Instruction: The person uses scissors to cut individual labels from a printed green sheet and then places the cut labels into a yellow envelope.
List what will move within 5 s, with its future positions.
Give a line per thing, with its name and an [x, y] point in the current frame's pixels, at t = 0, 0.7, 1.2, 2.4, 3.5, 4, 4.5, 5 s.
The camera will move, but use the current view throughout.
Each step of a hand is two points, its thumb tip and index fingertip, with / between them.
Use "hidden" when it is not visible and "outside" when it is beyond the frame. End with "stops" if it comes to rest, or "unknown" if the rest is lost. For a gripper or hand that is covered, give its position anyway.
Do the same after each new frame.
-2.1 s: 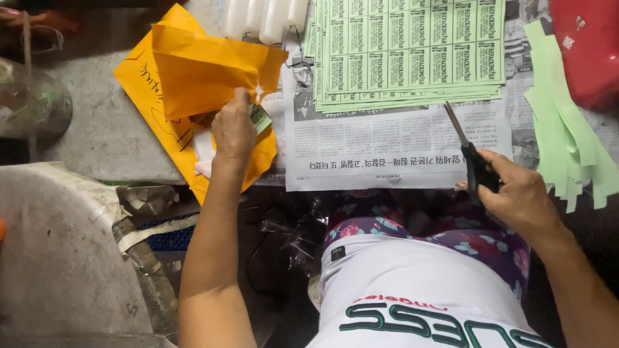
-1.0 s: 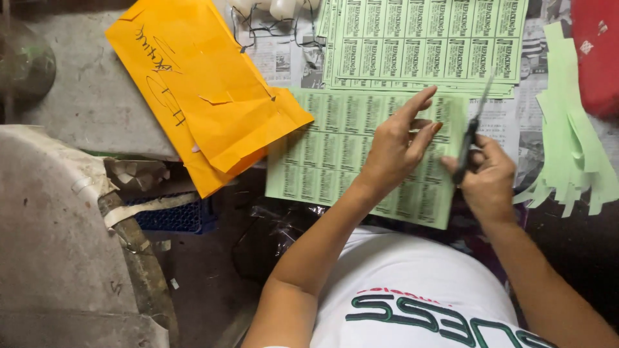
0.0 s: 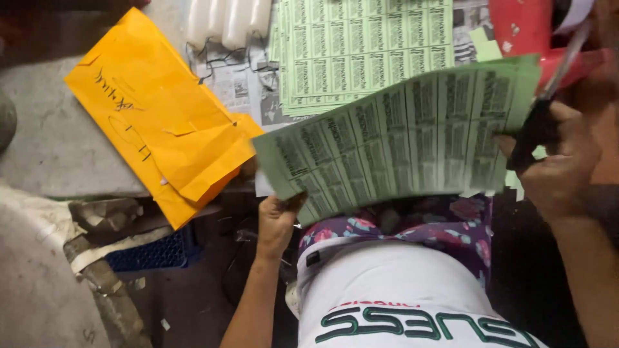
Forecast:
black-handled scissors: [542, 104] [538, 93] [487, 138] [504, 73] [528, 176] [527, 176] [535, 175] [536, 174]
green printed label sheet: [397, 143] [351, 127] [337, 130] [332, 126] [379, 99] [380, 100] [390, 115] [396, 122]
left hand: [305, 199]/[305, 191] [278, 154]/[275, 148] [287, 168]/[283, 162] [276, 171]/[255, 162] [315, 145]/[312, 145] [316, 147]/[315, 148] [327, 154]/[324, 148] [333, 156]/[328, 156]
right hand: [499, 139]/[543, 103] [494, 118]/[529, 95] [476, 171]/[484, 138] [496, 97]/[496, 81] [528, 209]/[513, 180] [529, 212]/[513, 184] [539, 207]/[521, 200] [541, 200]/[522, 198]

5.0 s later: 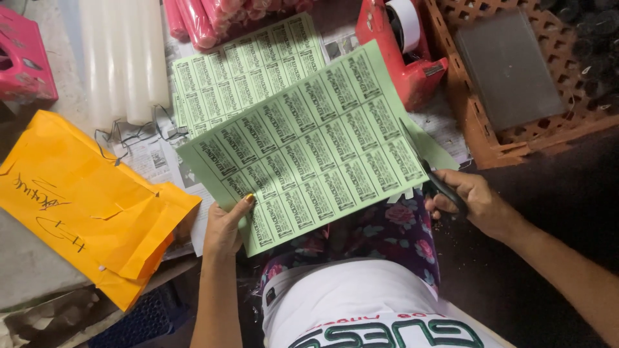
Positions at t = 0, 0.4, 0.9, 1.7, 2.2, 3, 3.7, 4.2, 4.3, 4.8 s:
black-handled scissors: [428, 173] [434, 173] [424, 151] [424, 154] [419, 137] [421, 134] [368, 114] [301, 37] [277, 47] [264, 60]
green printed label sheet: [305, 152] [311, 153] [314, 159] [316, 163] [321, 166] [327, 171] [244, 105] [176, 96] [186, 112] [247, 125]
left hand: [252, 199]/[250, 199] [258, 201]/[255, 207] [260, 202]/[238, 222] [263, 208]/[260, 217] [269, 206]/[265, 203] [274, 208]/[269, 205] [224, 189]/[220, 181] [217, 202]/[200, 186] [204, 200]/[160, 195] [214, 151]/[190, 168]
right hand: [434, 197]/[427, 196] [433, 197]/[421, 183] [433, 177]/[418, 173] [425, 179]/[413, 172] [407, 152]/[408, 153] [406, 145]/[403, 140] [355, 137]/[354, 125] [269, 101]/[282, 42] [273, 98]/[265, 38] [296, 87]/[267, 50]

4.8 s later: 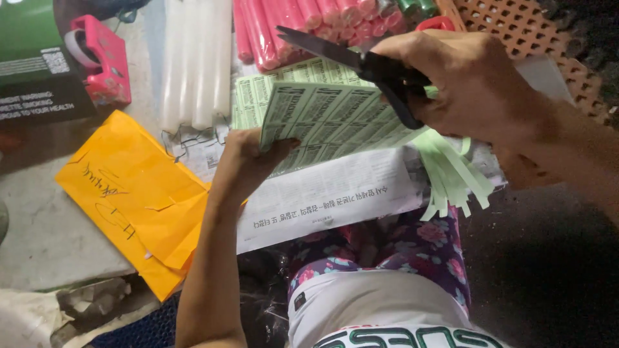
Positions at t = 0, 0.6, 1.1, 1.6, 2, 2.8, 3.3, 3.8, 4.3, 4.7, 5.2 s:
black-handled scissors: [368, 66] [412, 141] [445, 205] [458, 199] [457, 193] [452, 216] [452, 193] [453, 190] [452, 192] [460, 189] [470, 178]
green printed label sheet: [334, 121] [297, 181] [297, 173] [318, 150] [324, 167] [313, 164] [325, 152] [327, 153] [328, 154] [343, 159] [358, 166]
left hand: [293, 144]/[270, 157] [262, 211]/[245, 230] [259, 213]/[232, 221] [278, 196]/[244, 195] [286, 200]/[269, 188] [276, 202]/[271, 199] [287, 195]/[284, 194] [289, 197]/[275, 193] [289, 199]/[283, 196] [300, 195]/[300, 197] [308, 199]/[308, 202]
right hand: [385, 90]/[378, 56] [425, 176]/[414, 143] [455, 231]/[440, 213] [469, 226]/[447, 202] [464, 219]/[448, 201] [465, 239]/[443, 221] [466, 221]/[444, 200] [467, 217]/[444, 198] [461, 224]/[444, 200] [467, 217]/[452, 195] [481, 198]/[466, 205]

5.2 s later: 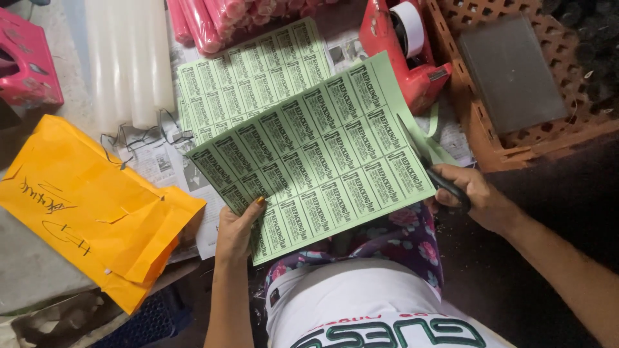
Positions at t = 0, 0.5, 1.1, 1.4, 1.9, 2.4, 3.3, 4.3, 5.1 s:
black-handled scissors: [428, 169] [429, 168] [432, 155] [425, 151] [419, 132] [406, 117] [397, 135] [374, 170] [373, 172]
yellow envelope: [97, 212] [97, 212] [97, 212] [97, 212] [97, 212] [97, 212] [97, 212] [87, 202] [92, 198]
green printed label sheet: [313, 160] [317, 162] [328, 168] [325, 167] [331, 167] [327, 167] [242, 100] stops
left hand: [263, 201]/[264, 204] [267, 202]/[267, 209] [275, 207]/[273, 216] [275, 205]/[274, 204] [279, 201]/[277, 201] [281, 194]/[277, 202] [184, 132]/[172, 126] [159, 210]/[144, 204] [157, 209]/[152, 208]
right hand: [438, 193]/[427, 196] [437, 192]/[416, 185] [441, 172]/[414, 167] [415, 167]/[409, 164] [405, 145]/[402, 145] [403, 134]/[403, 131] [394, 169]/[391, 145] [376, 206]/[372, 173] [376, 210]/[371, 174]

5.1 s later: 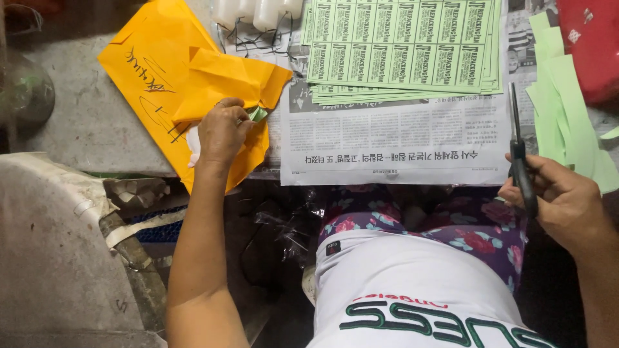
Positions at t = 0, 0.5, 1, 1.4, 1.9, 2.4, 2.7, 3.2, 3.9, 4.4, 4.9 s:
black-handled scissors: [518, 155] [517, 153] [470, 161] [464, 147] [472, 134] [508, 129] [525, 154] [567, 201] [598, 184] stops
yellow envelope: [189, 92] [189, 94] [191, 97] [195, 104] stops
green printed label sheet: [256, 114] [260, 117] [280, 188] [359, 163] [370, 164] [370, 170] [371, 173] [363, 147] [418, 84] [416, 86] [413, 88]
left hand: [251, 123]/[246, 120] [254, 119]/[246, 128] [315, 150]/[310, 152] [424, 114]/[420, 123] [338, 170]/[336, 166] [299, 191]/[304, 188] [307, 198]/[310, 190] [297, 187]/[295, 173] [350, 142]/[342, 116] [349, 143]/[341, 118] [346, 145]/[340, 124]
right hand: [506, 198]/[510, 157] [503, 196]/[508, 157] [457, 198]/[459, 165] [435, 177]/[466, 144] [458, 164]/[476, 135] [487, 164]/[506, 133] [515, 195]/[527, 156] [567, 241]/[559, 209] [611, 225]/[573, 190] outside/[574, 185] [615, 219]/[574, 182]

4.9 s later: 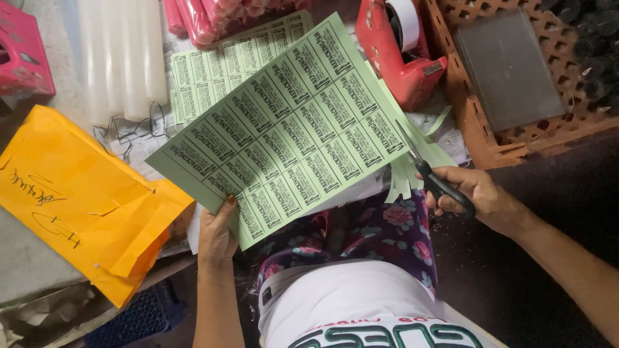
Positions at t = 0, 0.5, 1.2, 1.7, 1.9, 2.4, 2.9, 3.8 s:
black-handled scissors: [427, 172] [422, 175] [426, 180] [432, 171] [433, 174] [434, 162] [426, 155] [413, 127]
green printed label sheet: [279, 133] [276, 138] [296, 151] [310, 160] [309, 159] [325, 174] [324, 181] [326, 172]
left hand: [234, 200]/[227, 181] [232, 202]/[224, 182] [242, 209]/[241, 191] [251, 214]/[251, 196] [251, 214]/[250, 197] [259, 221]/[261, 207] [258, 228]/[260, 212] [265, 211]/[269, 205]
right hand: [442, 201]/[418, 176] [430, 212]/[417, 187] [426, 209]/[418, 191] [439, 196]/[426, 196] [431, 200]/[419, 187] [445, 183]/[420, 177] [435, 174]/[412, 169] [404, 139]/[402, 135]

